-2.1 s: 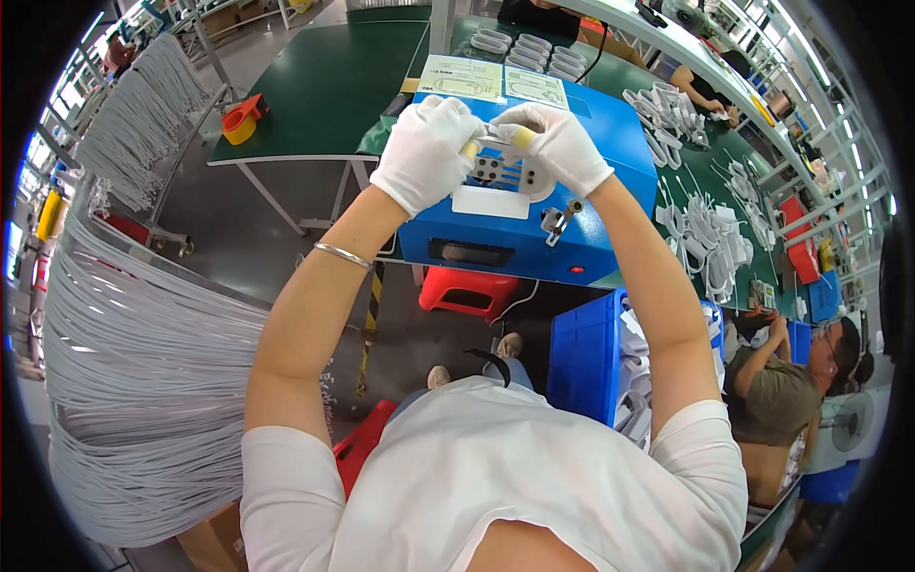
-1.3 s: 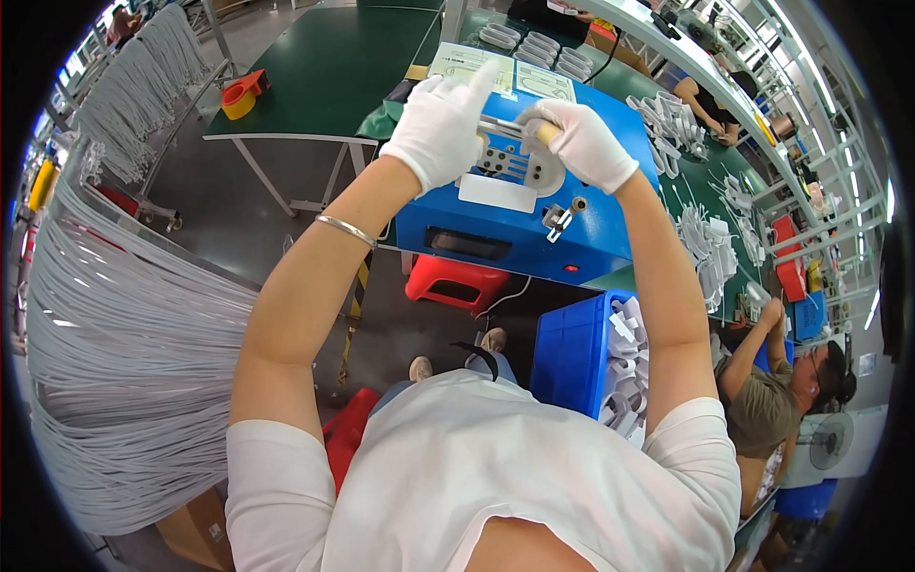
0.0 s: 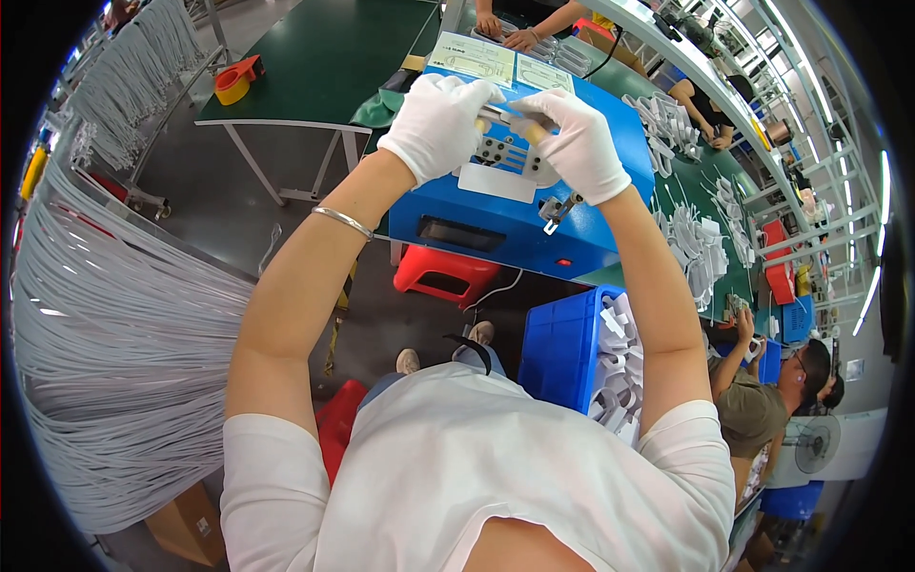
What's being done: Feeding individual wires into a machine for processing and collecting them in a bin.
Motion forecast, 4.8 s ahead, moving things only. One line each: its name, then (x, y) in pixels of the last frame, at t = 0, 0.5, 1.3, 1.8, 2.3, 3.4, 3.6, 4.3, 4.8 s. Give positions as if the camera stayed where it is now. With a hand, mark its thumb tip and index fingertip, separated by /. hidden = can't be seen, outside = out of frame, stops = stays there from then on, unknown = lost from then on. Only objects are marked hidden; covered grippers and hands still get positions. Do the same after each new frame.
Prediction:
coiled white cable with paper sleeve: (500, 149) (498, 151) (499, 148) (483, 151) (670, 185) hidden hidden hidden hidden
white paper sleeve: hidden hidden hidden hidden hidden (603, 291) (566, 263) (505, 144) (502, 145)
left hand: (474, 119)/(493, 101) (475, 117)/(490, 109) (433, 144)/(438, 116) (483, 196)/(483, 156) (466, 269)/(455, 229) (554, 269)/(580, 233) (525, 217)/(554, 193) (442, 117)/(438, 109) (462, 181)/(471, 176)
right hand: (525, 122)/(515, 109) (522, 136)/(518, 124) (517, 132)/(506, 119) (517, 144)/(507, 138) (680, 201)/(672, 205) (622, 283)/(610, 271) (573, 248)/(553, 245) (553, 163)/(553, 150) (533, 133)/(536, 122)

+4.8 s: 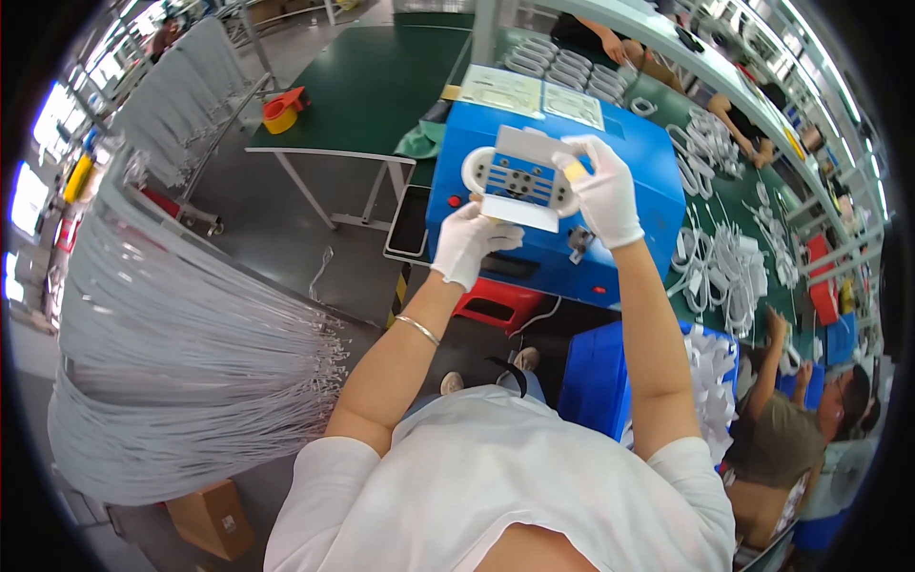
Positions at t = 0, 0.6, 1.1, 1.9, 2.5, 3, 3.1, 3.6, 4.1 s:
white cable: hidden (139, 220) (413, 246) (557, 307) (545, 250) (600, 242) (611, 236) (624, 216) (615, 221)
left hand: (495, 212)/(505, 207) (170, 224)/(161, 236) (538, 356)/(550, 350) (434, 277)/(445, 309) (461, 191)/(462, 195) (464, 188)/(458, 184) (464, 189)/(458, 185) (422, 230)/(406, 196) (470, 311)/(478, 301)
right hand: (557, 164)/(560, 152) (603, 183)/(600, 159) (434, 248)/(406, 223) (644, 314)/(649, 290) (621, 299)/(621, 298) (648, 272)/(646, 268) (661, 262)/(659, 259) (660, 227)/(657, 228) (677, 258)/(674, 264)

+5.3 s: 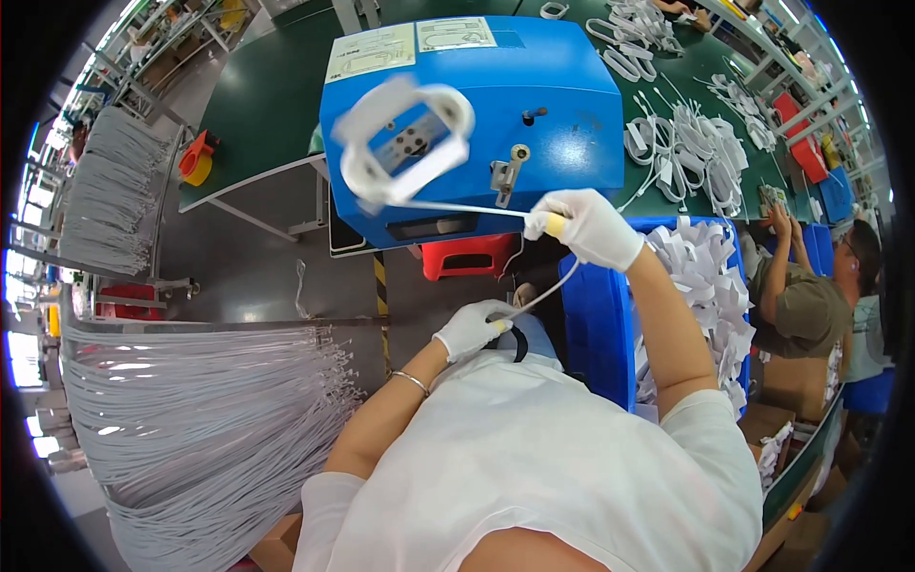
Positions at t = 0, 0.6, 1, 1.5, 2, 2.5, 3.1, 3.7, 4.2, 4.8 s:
white cable: (415, 179) (397, 169) (366, 156) (366, 146) (388, 123) (386, 124) (374, 138) (384, 154) (430, 141) (405, 139)
left hand: (510, 325)/(514, 312) (452, 285)/(462, 271) (333, 178)/(353, 174) (280, 152)/(297, 145) (305, 23)/(336, 7) (288, 57)/(318, 40) (272, 131)/(296, 117) (387, 197)/(417, 199) (351, 198)/(375, 196) (389, 87)/(404, 80)
right hand: (531, 222)/(532, 233) (486, 264)/(486, 278) (436, 294)/(440, 307) (433, 276)/(432, 280) (449, 85)/(446, 91) (451, 83)/(452, 93) (495, 54)/(476, 62) (464, 279)/(449, 278) (570, 137)/(565, 142) (426, 34)/(413, 21)

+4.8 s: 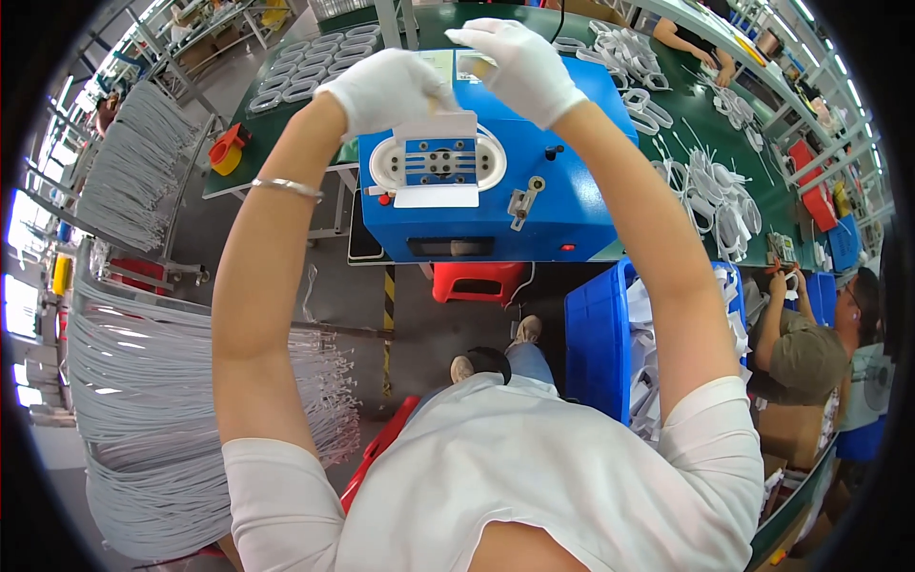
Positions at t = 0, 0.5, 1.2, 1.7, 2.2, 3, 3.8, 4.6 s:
white paper sleeve: (436, 160) (435, 158) (443, 163) (444, 162) (443, 163) (434, 185) (698, 197) hidden
white cable: (436, 160) (437, 162) (449, 161) (451, 160) (450, 161) (421, 167) (690, 194) hidden
left hand: (427, 110)/(441, 105) (380, 140)/(388, 132) (412, 128)/(419, 96) (413, 136)/(421, 113) (415, 134)/(419, 123) (431, 222)/(440, 178) (467, 265)/(454, 220) (508, 261)/(518, 248)
right hand: (466, 65)/(456, 52) (481, 146)/(462, 130) (451, 122)/(444, 123) (458, 127)/(445, 123) (436, 124)/(452, 127) (463, 156)/(452, 148) (696, 210)/(693, 210) (717, 268)/(717, 264)

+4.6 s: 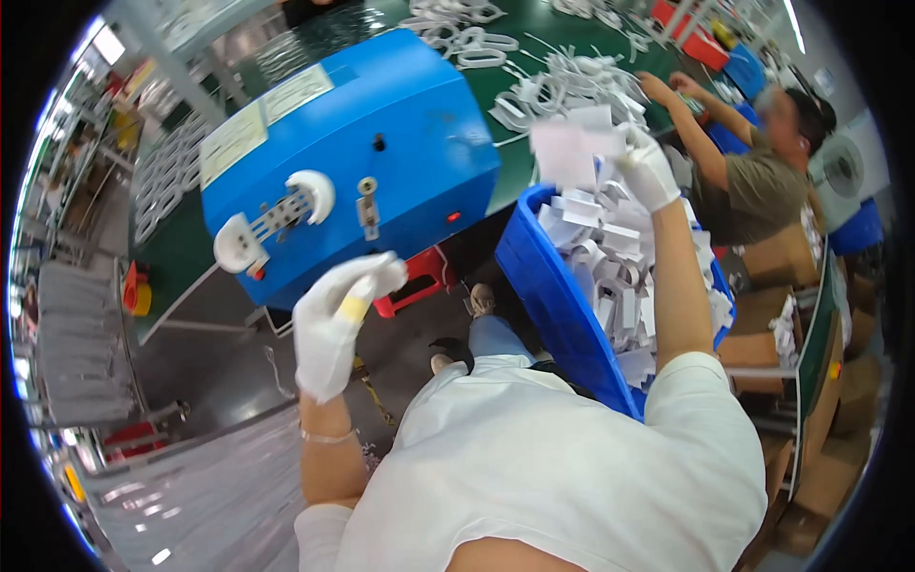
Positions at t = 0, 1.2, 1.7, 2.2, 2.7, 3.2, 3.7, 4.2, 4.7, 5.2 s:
white paper sleeve: (575, 152) (284, 207) (303, 191) (271, 226) stops
white cable: hidden hidden hidden (114, 484) (217, 330) (300, 316) (369, 277) (381, 214) (399, 174) (394, 150)
left hand: (371, 278)/(382, 257) (231, 264)/(242, 253) (236, 308)/(235, 300) (120, 477)/(123, 469) (384, 367)/(363, 359) (180, 445)/(205, 451) (283, 287)/(289, 286) (243, 258)/(242, 255) (251, 258)/(247, 257) (258, 332)/(238, 317)
right hand: (616, 156)/(613, 153) (304, 183)/(291, 152) (292, 153)/(281, 119) (261, 216)/(232, 192) (237, 362)/(256, 353) (564, 180)/(558, 161) (468, 257)/(467, 261) (445, 198)/(447, 199) (471, 148)/(468, 147) (460, 114)/(462, 118)

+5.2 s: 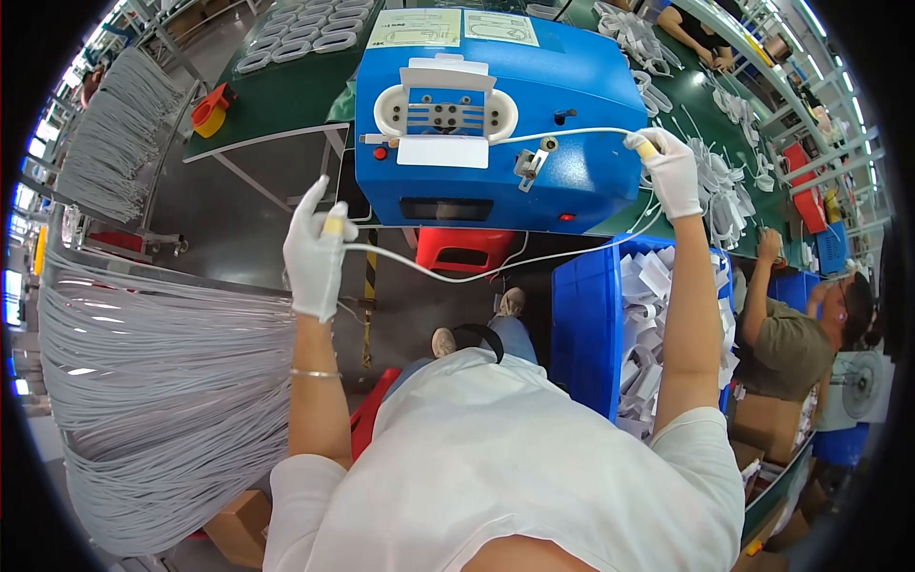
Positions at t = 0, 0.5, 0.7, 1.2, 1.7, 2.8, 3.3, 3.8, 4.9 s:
white cable: (575, 132) (557, 136) (544, 137) (475, 144) (457, 132) (451, 108) (441, 114) (454, 117) (452, 117)
left hand: (344, 206)/(327, 181) (441, 284)/(448, 279) (482, 302)/(486, 304) (517, 321)/(522, 309) (513, 317)/(510, 305) (468, 66)/(475, 56) (380, 77)/(389, 75) (420, 96)/(432, 78) (420, 89)/(424, 81)
right hand: (630, 140)/(627, 144) (657, 168)/(655, 178) (651, 176)/(649, 183) (595, 162)/(591, 179) (607, 171)/(603, 190) (496, 19)/(493, 6) (488, 102)/(470, 81) (460, 60)/(458, 61) (439, 82)/(459, 83)

